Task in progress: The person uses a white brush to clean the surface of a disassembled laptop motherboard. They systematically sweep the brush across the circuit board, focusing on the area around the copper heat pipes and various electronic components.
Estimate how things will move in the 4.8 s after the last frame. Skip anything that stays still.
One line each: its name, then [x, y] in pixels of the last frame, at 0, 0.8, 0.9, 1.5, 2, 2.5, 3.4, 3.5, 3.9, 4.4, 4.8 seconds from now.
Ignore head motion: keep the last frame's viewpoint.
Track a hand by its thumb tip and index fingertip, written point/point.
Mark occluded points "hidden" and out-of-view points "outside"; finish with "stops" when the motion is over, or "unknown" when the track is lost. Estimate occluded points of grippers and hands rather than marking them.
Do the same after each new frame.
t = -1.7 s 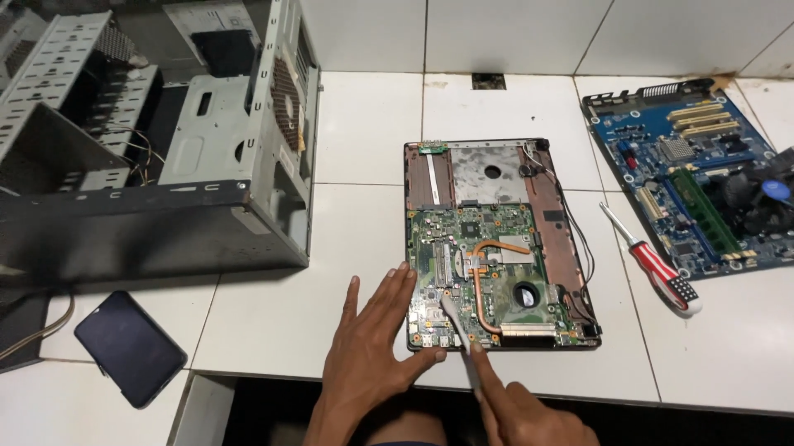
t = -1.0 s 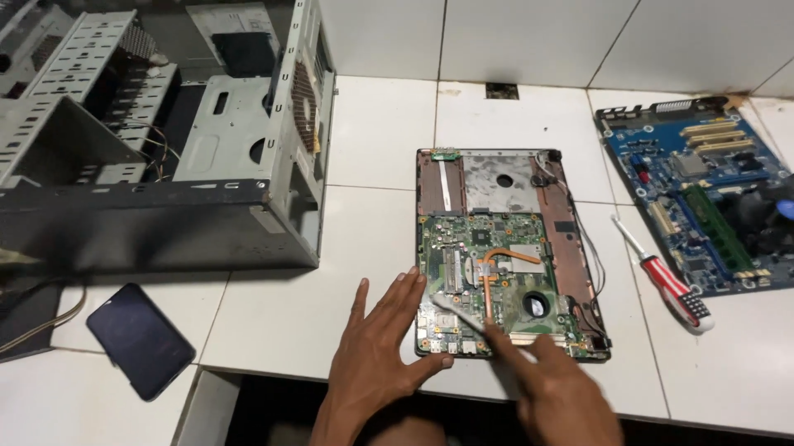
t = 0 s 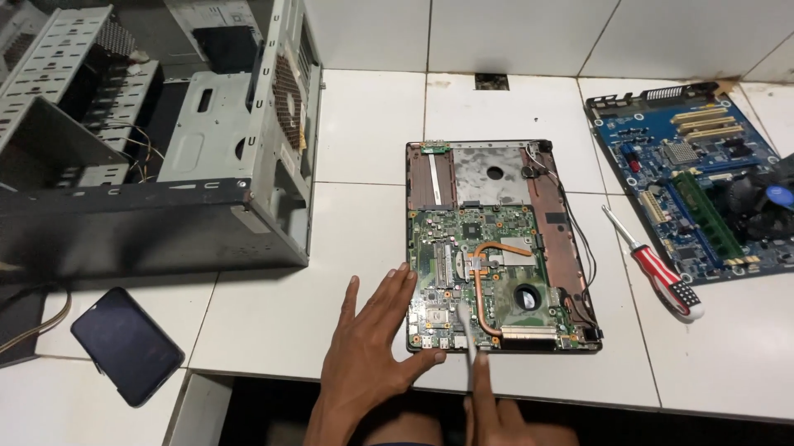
white and purple toothbrush: [480, 336] [474, 317] [463, 291] [445, 305] [446, 263] [441, 245] [528, 251] [537, 243] [550, 229] [515, 262] [557, 272]
left hand: [448, 352]/[415, 271] [445, 346]/[414, 271] [443, 347]/[414, 272] [442, 346]/[412, 270] [428, 340]/[414, 272] [432, 339]/[413, 273] [442, 344]/[412, 270] stops

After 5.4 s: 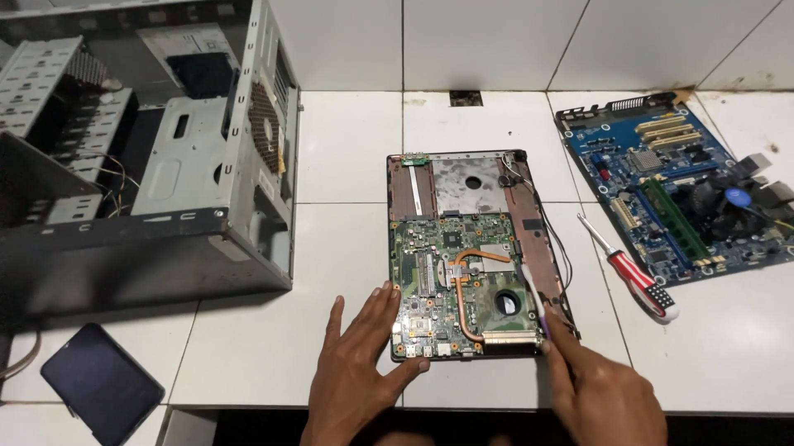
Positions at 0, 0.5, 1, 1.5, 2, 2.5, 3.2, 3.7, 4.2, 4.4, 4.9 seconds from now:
white and purple toothbrush: [540, 308] [566, 365] [576, 380] [563, 373] [539, 390] [552, 356] [583, 352] [548, 352] [522, 362] [489, 362] [492, 366]
right hand: [549, 349]/[548, 310] [592, 417]/[584, 358] [597, 423]/[586, 372] [579, 418]/[570, 372] outside/[545, 398] [565, 406]/[564, 360] [617, 380]/[594, 347] [572, 376]/[564, 349] [543, 378]/[533, 355] [511, 380]/[506, 354] [513, 382]/[505, 364]

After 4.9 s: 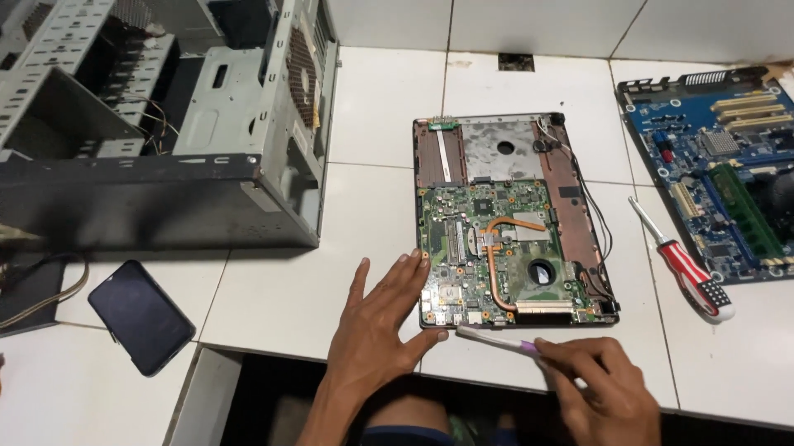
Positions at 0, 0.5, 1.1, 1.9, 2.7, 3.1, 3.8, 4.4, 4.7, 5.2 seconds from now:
white and purple toothbrush: [515, 344] [441, 325] [435, 302] [476, 307] [491, 300] [486, 326] [539, 333] [488, 326] [478, 321] [468, 303]
right hand: [536, 363]/[529, 344] [457, 367]/[448, 333] [438, 358]/[439, 313] [496, 358]/[486, 319] [526, 349]/[501, 305] [517, 366]/[493, 339] [593, 386]/[552, 339] [497, 371]/[494, 327] [490, 368]/[485, 319] [499, 351]/[478, 308]

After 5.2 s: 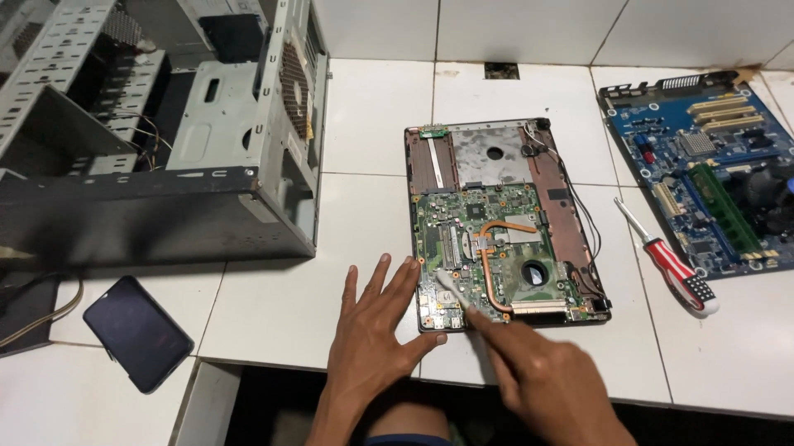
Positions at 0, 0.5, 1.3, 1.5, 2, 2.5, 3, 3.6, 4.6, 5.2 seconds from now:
white and purple toothbrush: [464, 305] [470, 263] [524, 312] [520, 296] [561, 316] [585, 352] [597, 351] [587, 313] [584, 353] [570, 351]
left hand: [444, 336]/[416, 263] [443, 334]/[415, 264] [443, 334]/[415, 262] [444, 334]/[416, 264] [443, 333]/[416, 263] [443, 331]/[417, 263] [442, 332]/[416, 264] [443, 332]/[418, 263] [444, 334]/[431, 272] [443, 335]/[430, 273]
right hand: [496, 351]/[474, 309] [479, 311]/[472, 279] [550, 355]/[536, 315] [547, 340]/[532, 303] [586, 364]/[574, 328] [618, 377]/[614, 343] [618, 386]/[605, 354] [614, 359]/[603, 324] [609, 382]/[602, 354] [590, 374]/[580, 355]

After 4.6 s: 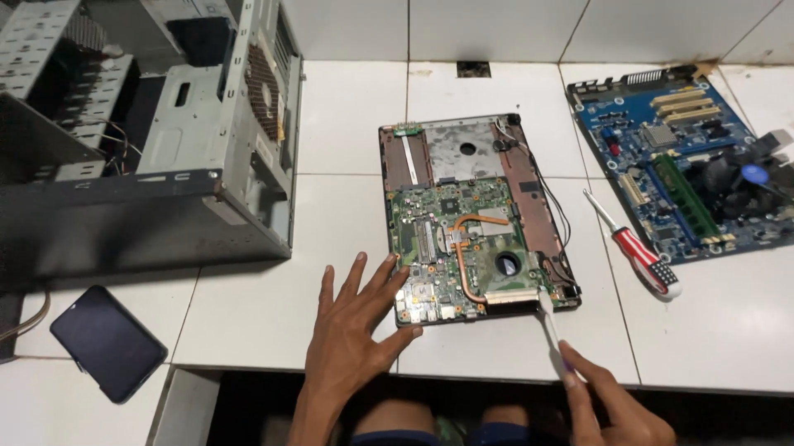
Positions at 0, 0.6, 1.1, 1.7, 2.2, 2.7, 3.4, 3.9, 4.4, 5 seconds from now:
white and purple toothbrush: [556, 343] [541, 341] [472, 348] [449, 300] [444, 301] [530, 327] [484, 359] [560, 314] [501, 307] [500, 322]
open laptop base with green motherboard: [473, 219] [473, 219] [473, 219] [473, 219] [473, 219] [472, 219] [483, 249] [449, 243] stops
left hand: [420, 331]/[405, 270] [420, 332]/[405, 271] [418, 330]/[404, 270] [418, 329]/[402, 271] [419, 329]/[404, 268] [422, 332]/[409, 283] [420, 281]/[413, 240] [434, 333]/[430, 305] [437, 327]/[414, 283] [436, 325]/[408, 266]
right hand: [580, 370]/[573, 343] [561, 363]/[550, 345] [494, 381]/[476, 351] [461, 349]/[447, 319] [454, 346]/[441, 312] [527, 355]/[539, 320] [473, 376]/[500, 364] [560, 343]/[572, 304] [507, 356]/[502, 317] [496, 391]/[503, 330]

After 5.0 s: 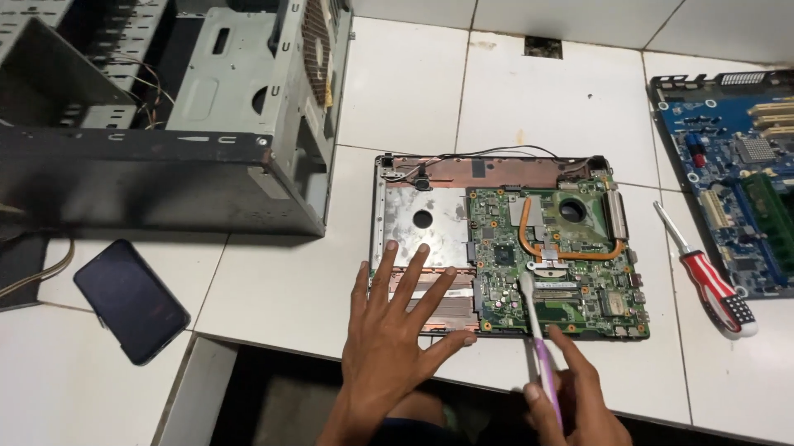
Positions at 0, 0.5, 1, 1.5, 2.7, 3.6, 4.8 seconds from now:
white and purple toothbrush: [537, 334] [536, 328] [516, 352] [528, 329] [523, 240] [600, 344] [624, 310]
right hand: [524, 406]/[538, 342] [546, 400]/[539, 338] [508, 411]/[519, 346] [548, 378]/[528, 346] [523, 294]/[509, 258] [595, 408]/[590, 348] [689, 364]/[646, 316]

